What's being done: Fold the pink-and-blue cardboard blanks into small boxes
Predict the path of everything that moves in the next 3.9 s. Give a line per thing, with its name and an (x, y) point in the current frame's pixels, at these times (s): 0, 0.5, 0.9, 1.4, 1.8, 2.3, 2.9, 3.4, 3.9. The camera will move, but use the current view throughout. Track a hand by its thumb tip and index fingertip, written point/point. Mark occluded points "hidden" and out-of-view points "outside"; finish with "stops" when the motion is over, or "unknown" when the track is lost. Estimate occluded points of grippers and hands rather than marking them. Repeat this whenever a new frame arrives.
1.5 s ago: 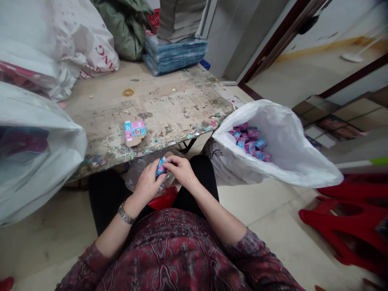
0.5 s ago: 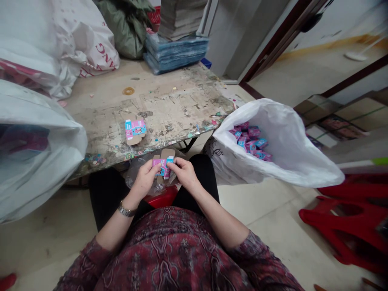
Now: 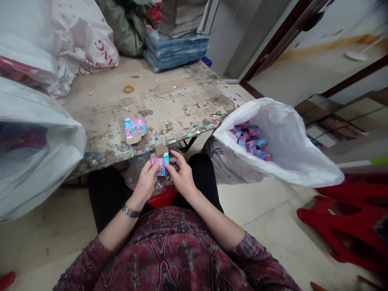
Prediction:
pink-and-blue cardboard box: (160, 163) (159, 164) (160, 167) (159, 170) (158, 173) (159, 172) (161, 174) (163, 174) (161, 176)
left hand: (161, 161)/(162, 160) (161, 162)/(161, 161) (157, 161)/(160, 159) (155, 158)/(162, 159) (156, 165)/(158, 165) (157, 165)/(158, 165) (161, 168)/(161, 163) stops
right hand: (165, 165)/(168, 152) (164, 166)/(164, 154) (164, 169)/(162, 161) (165, 172)/(161, 164) (165, 174)/(159, 166) (165, 172)/(160, 166) (166, 167)/(164, 169) (167, 170)/(163, 161) (163, 170)/(156, 170)

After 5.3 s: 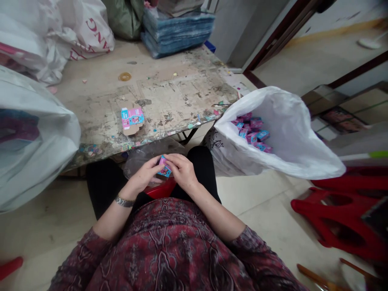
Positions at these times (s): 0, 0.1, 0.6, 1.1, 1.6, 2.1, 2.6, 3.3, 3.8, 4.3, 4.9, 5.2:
pink-and-blue cardboard box: (164, 167) (165, 166) (164, 161) (160, 156) (167, 174) (163, 163) (161, 168) (164, 170) (162, 173) (164, 171) (162, 174) (164, 168)
left hand: (167, 164)/(168, 157) (167, 164)/(168, 157) (165, 159)/(165, 157) (160, 157)/(159, 155) (169, 171)/(171, 166) (164, 158)/(165, 155) (160, 158)/(162, 156) (163, 168)/(166, 155) (162, 167)/(166, 160) (168, 170)/(169, 160) (165, 167)/(166, 157) (165, 164)/(166, 153)
right hand: (166, 160)/(160, 157) (167, 160)/(161, 155) (166, 158)/(165, 146) (171, 162)/(166, 159) (174, 156)/(170, 149) (169, 160)/(170, 152) (167, 162)/(162, 161) (170, 167)/(163, 160) (164, 163)/(157, 166) (166, 162)/(161, 162) (164, 168)/(158, 164) (167, 164)/(163, 157)

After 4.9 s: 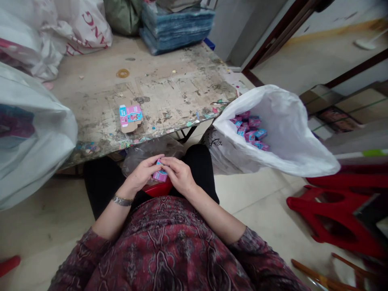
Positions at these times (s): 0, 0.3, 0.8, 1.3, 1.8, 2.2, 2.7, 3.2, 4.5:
pink-and-blue cardboard box: (161, 172) (162, 166) (161, 167) (231, 127) hidden hidden hidden hidden hidden
left hand: (163, 165)/(165, 155) (164, 162)/(164, 151) (162, 157)/(163, 155) (156, 156)/(160, 157) (160, 162)/(160, 161) (155, 165)/(153, 164) (157, 168)/(153, 166) (156, 169)/(152, 167) (156, 171)/(156, 169)
right hand: (163, 166)/(157, 162) (166, 162)/(161, 155) (163, 163)/(160, 156) (239, 134)/(234, 133) (205, 147)/(199, 145) (169, 170)/(165, 167) (163, 180)/(160, 175) (162, 184)/(159, 179) (162, 185)/(158, 181)

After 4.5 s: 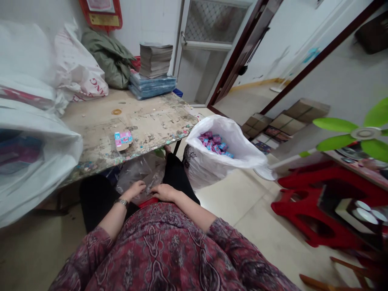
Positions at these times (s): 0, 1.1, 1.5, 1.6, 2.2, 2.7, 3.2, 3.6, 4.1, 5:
left hand: (147, 186)/(146, 185) (147, 195)/(145, 193) (147, 196)/(147, 196) (147, 196)/(147, 196) (153, 193)/(152, 191) (151, 194)/(153, 192) (144, 182)/(145, 178) (145, 179)/(146, 177) (144, 181)/(145, 177) (142, 180)/(141, 178)
right hand: (153, 197)/(148, 194) (152, 194)/(148, 192) (153, 194)/(148, 191) (153, 194)/(148, 191) (153, 195)/(149, 193) (151, 198)/(146, 196) (148, 198)/(143, 193) (148, 199)/(145, 198) (145, 203)/(142, 201) (142, 200)/(140, 199)

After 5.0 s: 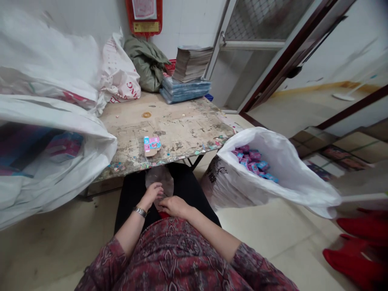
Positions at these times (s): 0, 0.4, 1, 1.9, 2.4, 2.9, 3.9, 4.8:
right hand: (162, 210)/(159, 208) (163, 210)/(159, 208) (166, 208)/(162, 205) (170, 204)/(166, 200) (170, 204)/(166, 199) (171, 203)/(167, 200) (168, 201)/(168, 202) (170, 202)/(167, 199)

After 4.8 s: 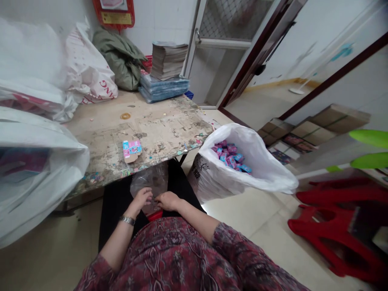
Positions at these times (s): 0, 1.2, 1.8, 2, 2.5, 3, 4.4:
left hand: (154, 192)/(152, 190) (153, 192)/(151, 190) (153, 192)/(151, 189) (152, 192)/(151, 189) (153, 192)/(151, 189) (153, 188)/(151, 186) (138, 172)/(147, 170)
right hand: (157, 205)/(154, 202) (157, 205)/(153, 202) (157, 200)/(153, 197) (158, 200)/(153, 197) (158, 199)/(153, 196) (157, 194)/(150, 193) (141, 158)/(134, 157)

